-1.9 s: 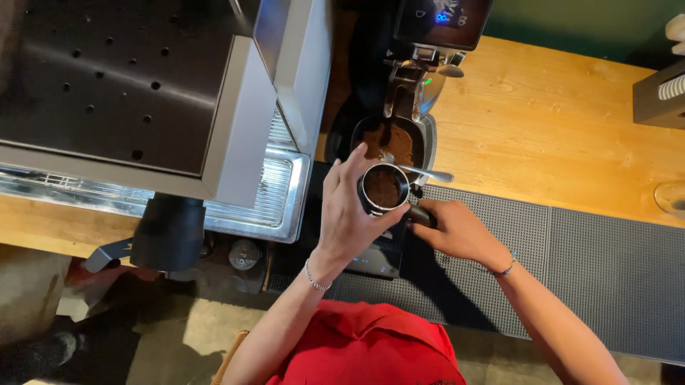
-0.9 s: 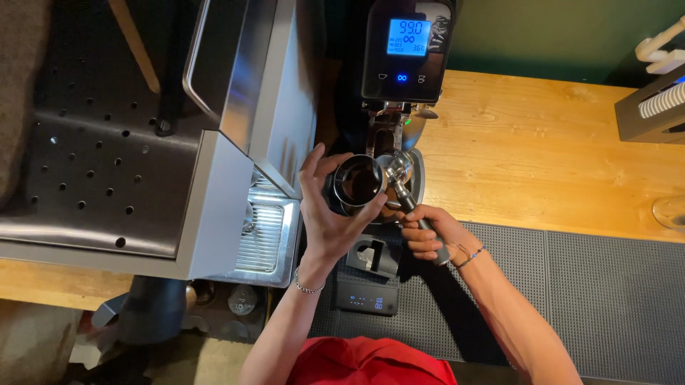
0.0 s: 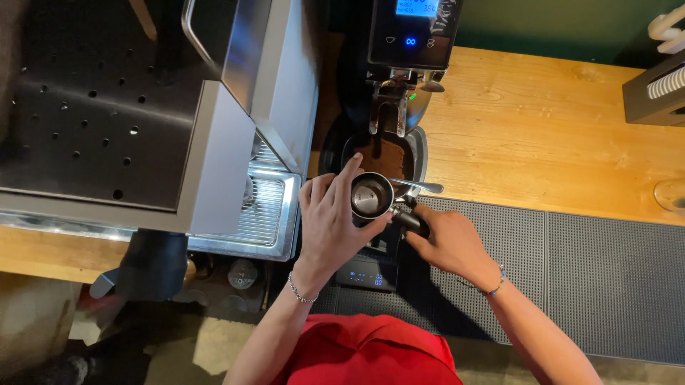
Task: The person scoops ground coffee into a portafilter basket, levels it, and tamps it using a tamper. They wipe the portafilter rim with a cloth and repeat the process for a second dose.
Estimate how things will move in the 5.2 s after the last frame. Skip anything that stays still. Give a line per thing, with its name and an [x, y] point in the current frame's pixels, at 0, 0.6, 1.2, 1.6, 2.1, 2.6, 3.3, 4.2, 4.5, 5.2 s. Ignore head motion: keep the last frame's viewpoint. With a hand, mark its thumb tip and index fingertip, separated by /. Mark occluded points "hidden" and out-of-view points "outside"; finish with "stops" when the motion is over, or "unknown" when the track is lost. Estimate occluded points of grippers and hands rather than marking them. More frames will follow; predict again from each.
black-handled steel portafilter (first): [398, 213] [396, 233] stops
black dosing ring with silver rim: [370, 196] [366, 229] stops
metal spoon: [415, 185] [415, 185] [415, 185] [414, 186] [416, 164] [417, 160] [437, 163] [411, 210] [388, 233] [415, 167]
left hand: [389, 210]/[358, 152] [367, 297]/[364, 295] [367, 306]/[390, 280] [323, 278]/[315, 294] [308, 277]/[325, 279] [338, 156]/[332, 149] [311, 289]/[322, 279] [312, 291]/[321, 290] stops
right hand: [406, 231]/[418, 229] [405, 248]/[414, 244] [406, 234]/[419, 227] [411, 195]/[424, 189] [432, 173]/[429, 165] [421, 155]/[415, 156] [447, 156]/[445, 155] [426, 200]/[422, 196] [394, 235]/[385, 231] [433, 166]/[429, 161]

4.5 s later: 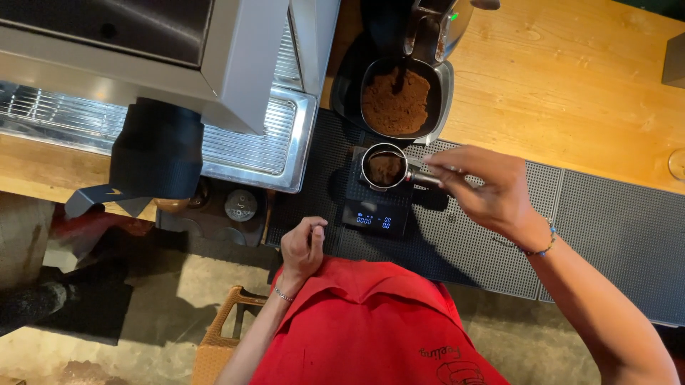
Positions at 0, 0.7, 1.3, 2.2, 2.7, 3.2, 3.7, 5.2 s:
metal spoon: [420, 164] [446, 100] [467, 116] [444, 141] [444, 146] [447, 138] [434, 106] [433, 119]
right hand: [427, 167]/[420, 160] [468, 99]/[464, 93] [492, 110]/[489, 105] [473, 137]/[470, 129] [470, 145]/[467, 137] [488, 126]/[479, 122] [461, 113]/[459, 104] [423, 193]/[435, 196]

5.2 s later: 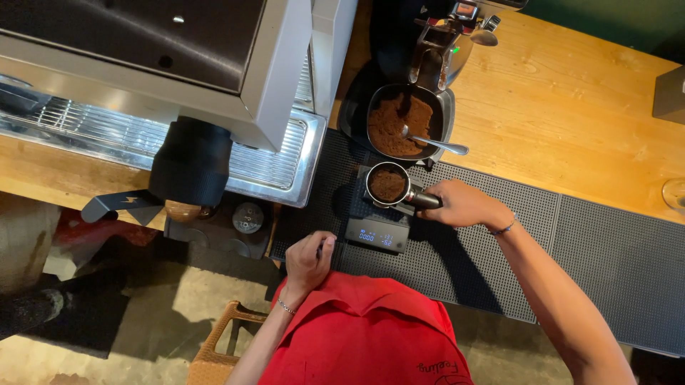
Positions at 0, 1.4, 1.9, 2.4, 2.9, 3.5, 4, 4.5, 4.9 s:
black-handled steel portafilter (first): [415, 197] [469, 236] [389, 283] [223, 285] [230, 277] [244, 278] [235, 274] stops
black dosing ring with silver rim: [387, 184] [467, 210] [386, 254] [244, 259] [254, 252] [237, 255] [260, 265] [305, 240] [305, 240]
round black coffee leveler: [248, 217] [248, 217] [248, 217] [248, 217] [248, 217] [248, 217] [248, 217] [252, 214] [207, 260]
left hand: [330, 238]/[332, 241] [331, 238]/[331, 243] [308, 278]/[295, 288] [172, 295]/[179, 300] [169, 316]/[185, 307] [253, 304]/[248, 313] [243, 300]/[242, 308] stops
right hand: [424, 212]/[436, 215] [452, 251]/[464, 272] [381, 292]/[390, 307] [223, 288]/[217, 305] [232, 281]/[228, 293] [202, 274]/[231, 241] [217, 286]/[251, 251] [237, 227]/[256, 196] [215, 281]/[194, 245]

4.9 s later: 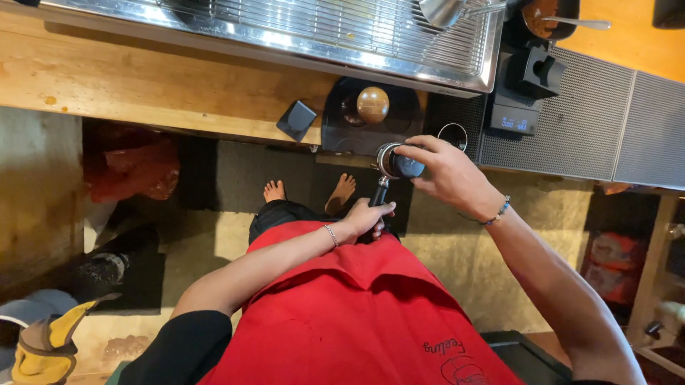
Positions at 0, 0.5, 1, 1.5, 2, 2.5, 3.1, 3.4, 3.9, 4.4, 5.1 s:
black-handled steel portafilter (first): [384, 183] [379, 184] [383, 182] [382, 182] [379, 184] [377, 184] [382, 182] [380, 186] [382, 181] [381, 210] outside
round black coffee leveler: [407, 161] [400, 160] [400, 160] [414, 119] [410, 117] stops
wooden-handled tamper: [372, 105] [372, 105] [372, 105] [372, 105] [378, 120] [388, 157] [393, 146] [383, 117] [367, 100] stops
left hand: [394, 207]/[392, 216] [391, 206]/[389, 217] [393, 205]/[391, 219] [391, 205]/[390, 216] [389, 205]/[386, 216] [387, 209]/[384, 220] [393, 211]/[389, 221] [393, 207]/[389, 220] [392, 223]/[384, 207] [388, 188]/[378, 137] [273, 168]/[262, 173]
right hand: [416, 180]/[396, 148] [400, 119]/[433, 144] [408, 112]/[437, 146] [398, 137]/[411, 97] [371, 125]/[375, 117] [388, 170]/[391, 170] [393, 144]/[406, 148] [381, 129]/[370, 103] [362, 194]/[363, 201] [361, 230]/[374, 240] outside

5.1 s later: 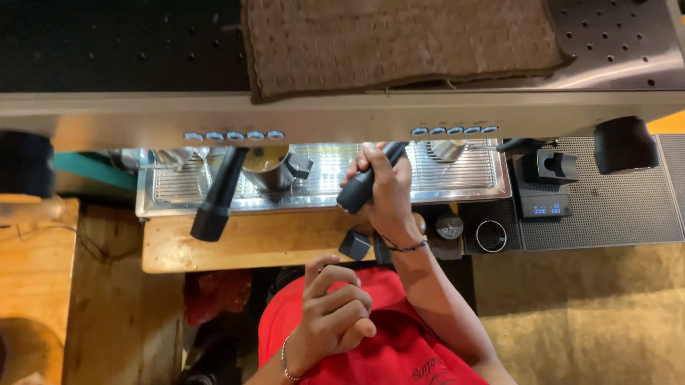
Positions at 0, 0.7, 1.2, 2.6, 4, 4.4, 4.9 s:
black-handled steel portafilter (first): [377, 171] hidden hidden [393, 174] stops
black-handled steel portafilter (second): [221, 192] [221, 192] [221, 192] [195, 165] outside outside outside
left hand: [371, 329]/[357, 321] [447, 108]/[441, 81] [451, 94]/[443, 77] [309, 323]/[307, 304] outside outside outside
right hand: [366, 146]/[376, 154] [377, 178]/[364, 173] [283, 200]/[296, 204] [182, 142]/[185, 145] outside outside outside

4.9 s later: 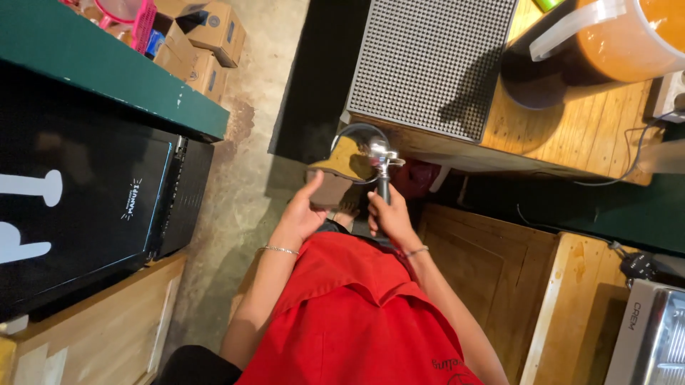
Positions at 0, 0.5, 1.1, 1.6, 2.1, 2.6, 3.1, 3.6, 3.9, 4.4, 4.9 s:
black-handled steel portafilter (second): [383, 174] [401, 219] [428, 224] [438, 253] [475, 243] [519, 309] outside outside outside outside outside
yellow and brown cloth: [340, 171] [382, 181] [388, 194] [463, 185] [376, 209] [355, 168] [355, 168] [355, 168] hidden hidden hidden
left hand: [324, 168]/[329, 173] [381, 201]/[383, 159] [356, 137]/[386, 102] [427, 206]/[482, 184] [361, 170]/[367, 155] [434, 220]/[471, 195] outside outside outside outside outside
right hand: [370, 193]/[373, 196] [395, 242]/[395, 244] [404, 259]/[415, 253] [423, 288]/[425, 274] [446, 288]/[453, 274] [468, 340]/[476, 328] outside outside outside outside outside

